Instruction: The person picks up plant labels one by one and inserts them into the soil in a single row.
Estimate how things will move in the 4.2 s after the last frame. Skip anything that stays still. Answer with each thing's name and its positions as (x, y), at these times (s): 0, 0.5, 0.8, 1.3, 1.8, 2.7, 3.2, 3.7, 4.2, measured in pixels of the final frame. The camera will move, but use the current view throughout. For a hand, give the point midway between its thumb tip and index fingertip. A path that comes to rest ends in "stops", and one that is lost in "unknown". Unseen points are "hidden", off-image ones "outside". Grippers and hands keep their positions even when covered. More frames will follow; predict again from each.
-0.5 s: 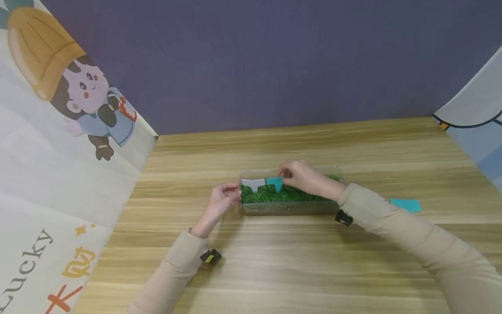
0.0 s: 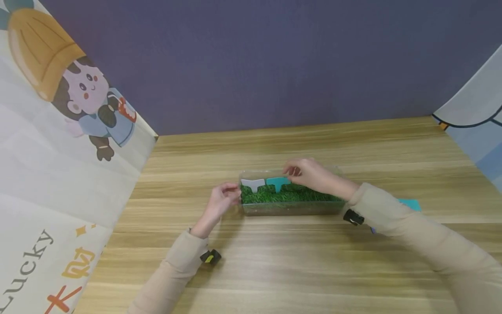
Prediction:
blue T-shaped plant label: (373, 230) (373, 230) (373, 230) (373, 230) (373, 230) (373, 230) (373, 230) (363, 207) (363, 206)
right hand: (289, 177) (306, 172) (314, 172) (336, 171) (352, 177) (364, 193) (364, 201) (365, 205) (365, 207)

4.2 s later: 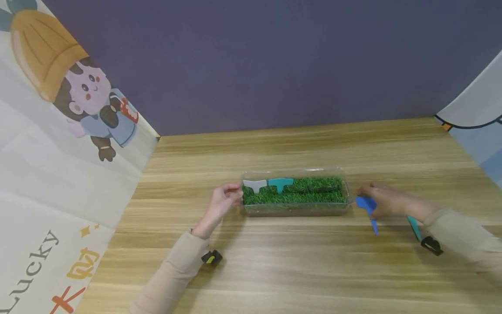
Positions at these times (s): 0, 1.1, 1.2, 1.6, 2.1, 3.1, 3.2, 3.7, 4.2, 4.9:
blue T-shaped plant label: (369, 207) (369, 206) (369, 205) (372, 204) (373, 202) (368, 189) (367, 187) (354, 180) (339, 176) (320, 176)
right hand: (366, 208) (368, 207) (368, 206) (370, 198) (374, 193) (371, 181) (370, 179) (359, 174) (343, 170) (323, 172)

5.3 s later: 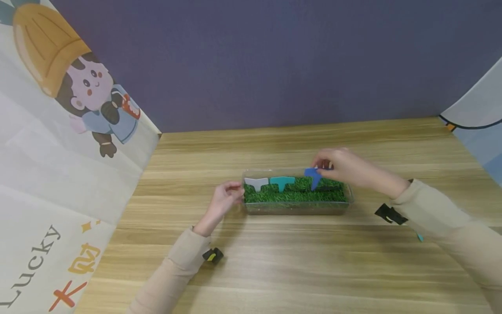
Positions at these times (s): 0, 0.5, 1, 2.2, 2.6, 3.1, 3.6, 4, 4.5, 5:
blue T-shaped plant label: (316, 176) (309, 181) (308, 182) (304, 185) stops
right hand: (318, 172) (311, 178) (310, 179) (307, 184) (307, 185) (306, 186) (308, 183) (319, 180) (344, 180) (364, 183)

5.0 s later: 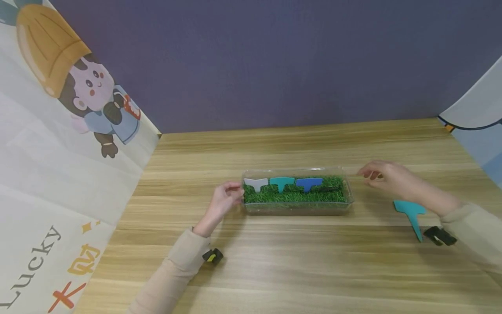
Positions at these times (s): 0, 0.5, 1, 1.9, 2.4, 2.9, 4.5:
right hand: (367, 179) (383, 184) (395, 192) (404, 208) stops

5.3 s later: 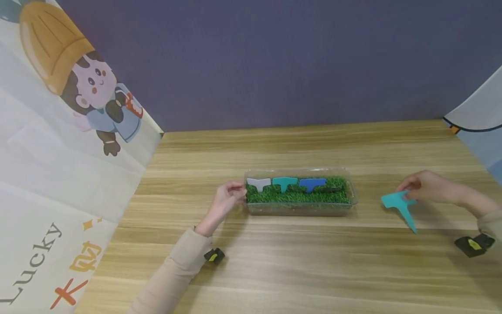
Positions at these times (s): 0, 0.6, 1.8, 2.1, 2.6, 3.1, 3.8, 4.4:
teal T-shaped plant label: (401, 205) (391, 192) (367, 171) (357, 173) (346, 175) (340, 178) (339, 181) (337, 181)
right hand: (404, 196) (400, 184) (380, 164) (370, 167) (359, 171) (353, 175) (352, 180) (350, 181)

